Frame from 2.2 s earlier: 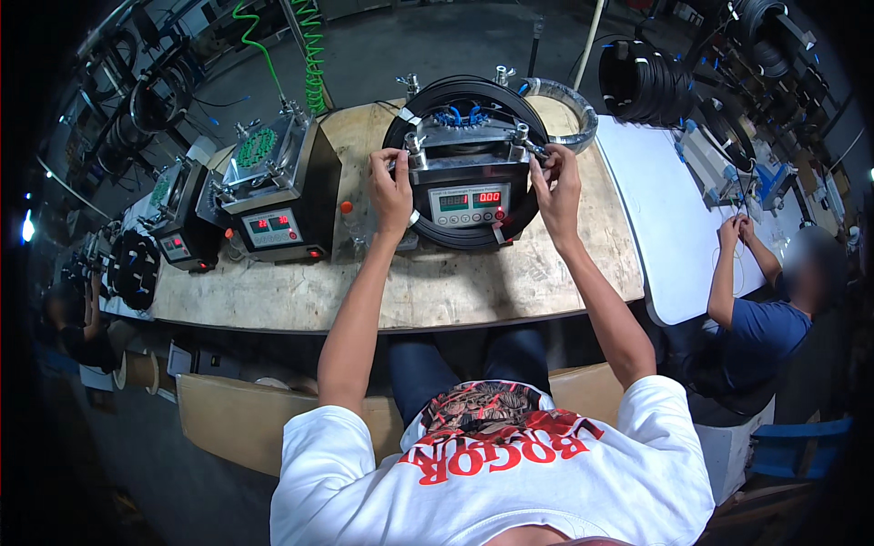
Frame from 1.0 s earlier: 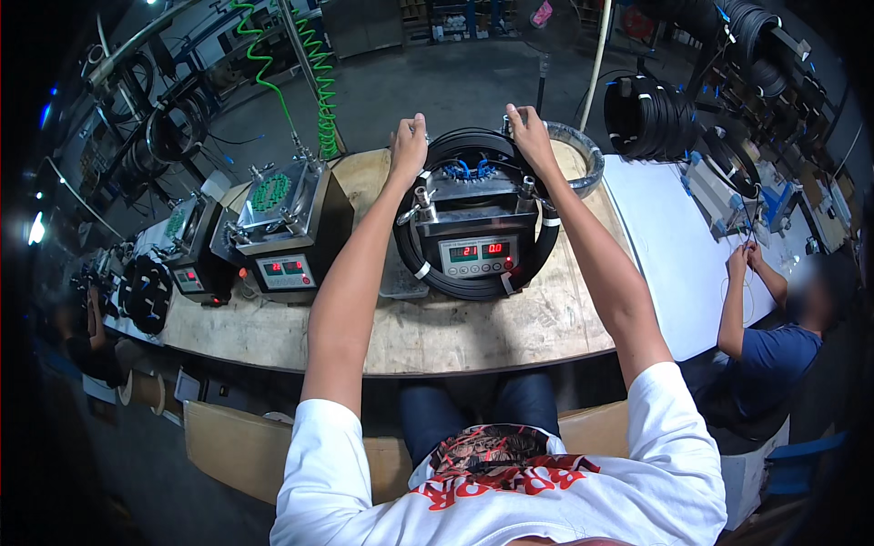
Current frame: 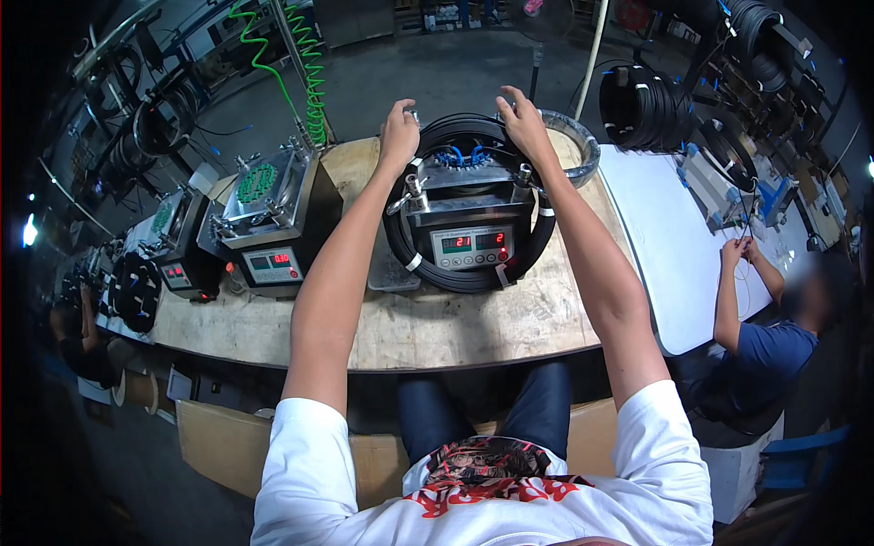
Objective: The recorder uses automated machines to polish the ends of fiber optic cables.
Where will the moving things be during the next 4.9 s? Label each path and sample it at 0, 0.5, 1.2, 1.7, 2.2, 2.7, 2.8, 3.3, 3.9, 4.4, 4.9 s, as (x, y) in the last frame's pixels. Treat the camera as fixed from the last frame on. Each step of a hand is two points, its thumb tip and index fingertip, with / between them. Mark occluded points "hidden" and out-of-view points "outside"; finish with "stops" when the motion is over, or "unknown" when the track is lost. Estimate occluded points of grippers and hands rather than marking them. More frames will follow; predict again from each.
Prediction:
left hand: (408, 114)/(411, 103) (411, 117)/(420, 100) (412, 117)/(418, 105) (416, 120)/(417, 110) (412, 115)/(413, 108) (417, 122)/(418, 105) (420, 122)/(418, 104) (413, 126)/(419, 113) (413, 135)/(420, 113) (390, 125)/(399, 107) (396, 119)/(411, 106)
right hand: (499, 101)/(504, 92) (500, 103)/(501, 86) (495, 103)/(503, 87) (508, 109)/(510, 90) (511, 105)/(515, 87) (510, 97)/(509, 89) (504, 100)/(506, 90) (504, 105)/(504, 92) (505, 105)/(507, 94) (531, 95)/(522, 90) (540, 95)/(527, 92)

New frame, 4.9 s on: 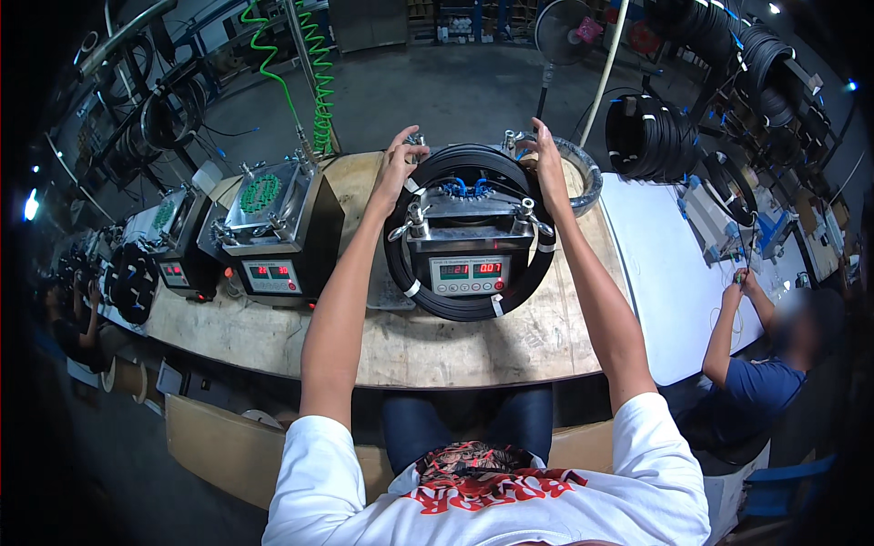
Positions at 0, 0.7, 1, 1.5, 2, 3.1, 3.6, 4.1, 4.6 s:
left hand: (401, 141)/(417, 128) (403, 131)/(426, 134) (401, 130)/(424, 137) (407, 133)/(424, 137) (406, 133)/(425, 142) (413, 134)/(426, 144) (418, 137)/(429, 142) (396, 130)/(419, 138) (408, 132)/(427, 139)
right hand: (546, 127)/(533, 122) (542, 130)/(516, 129) (538, 131)/(512, 134) (537, 131)/(511, 138) (530, 134)/(508, 141) (523, 136)/(509, 146) (529, 135)/(520, 126) (536, 132)/(525, 123) (534, 133)/(528, 126)

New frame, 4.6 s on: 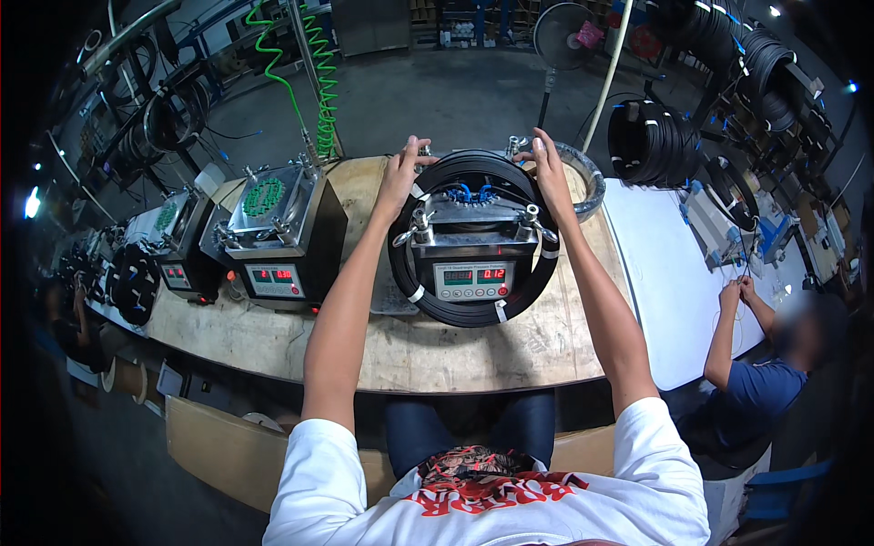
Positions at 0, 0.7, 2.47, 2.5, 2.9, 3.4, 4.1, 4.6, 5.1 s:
left hand: (412, 137)/(430, 144) (415, 139)/(432, 144) (419, 144)/(433, 150) (420, 144)/(433, 150) (423, 146)/(433, 146) (415, 139)/(434, 145) (434, 144)/(439, 145) (427, 131)/(434, 146) (432, 135)/(436, 132)
right hand: (537, 140)/(531, 132) (535, 141)/(529, 130) (526, 147)/(526, 134) (526, 147)/(526, 133) (526, 147)/(528, 134) (540, 141)/(526, 130) (522, 143)/(520, 130) (517, 134)/(516, 127) (525, 132)/(517, 127)

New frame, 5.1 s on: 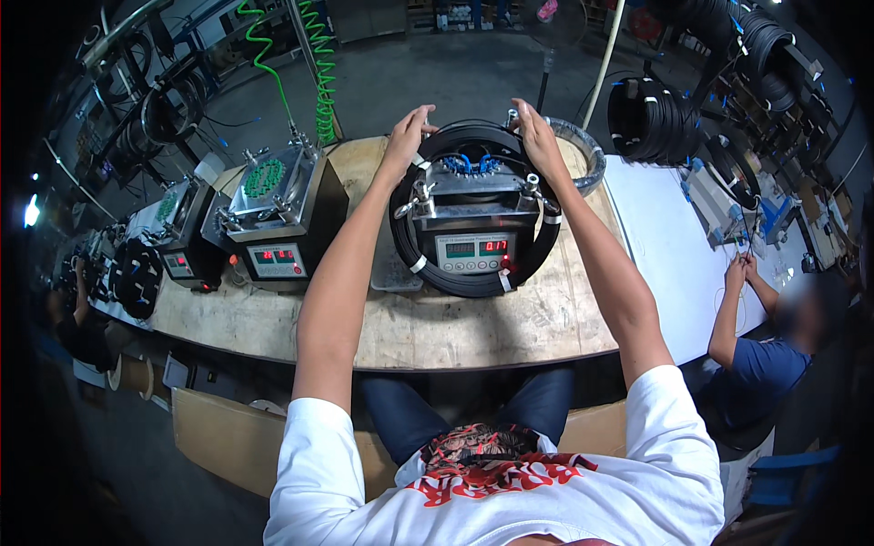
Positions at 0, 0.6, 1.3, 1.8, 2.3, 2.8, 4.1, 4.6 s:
right hand: (522, 105)/(514, 101) (514, 115)/(514, 95) (520, 106)/(513, 96) (515, 107)/(512, 93) (504, 113)/(505, 99) (515, 106)/(509, 94) stops

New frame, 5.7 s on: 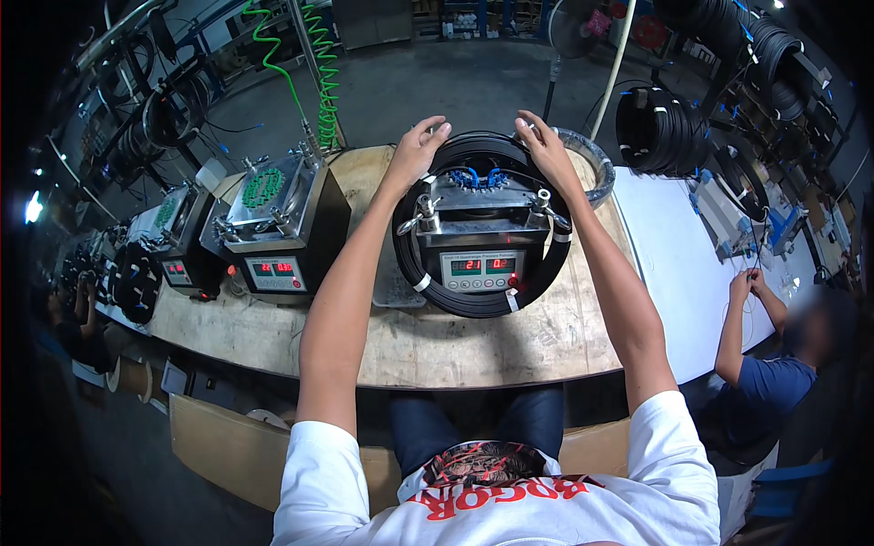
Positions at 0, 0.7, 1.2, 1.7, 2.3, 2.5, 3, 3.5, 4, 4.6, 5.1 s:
left hand: (448, 126)/(447, 122) (448, 132)/(445, 123) (425, 125)/(439, 118) (428, 130)/(431, 118) (421, 124)/(432, 114) (421, 123)/(432, 114) (424, 117)/(437, 115) (423, 115)/(437, 117) (424, 114)/(437, 118) (429, 112)/(436, 112) (435, 113)/(439, 114)

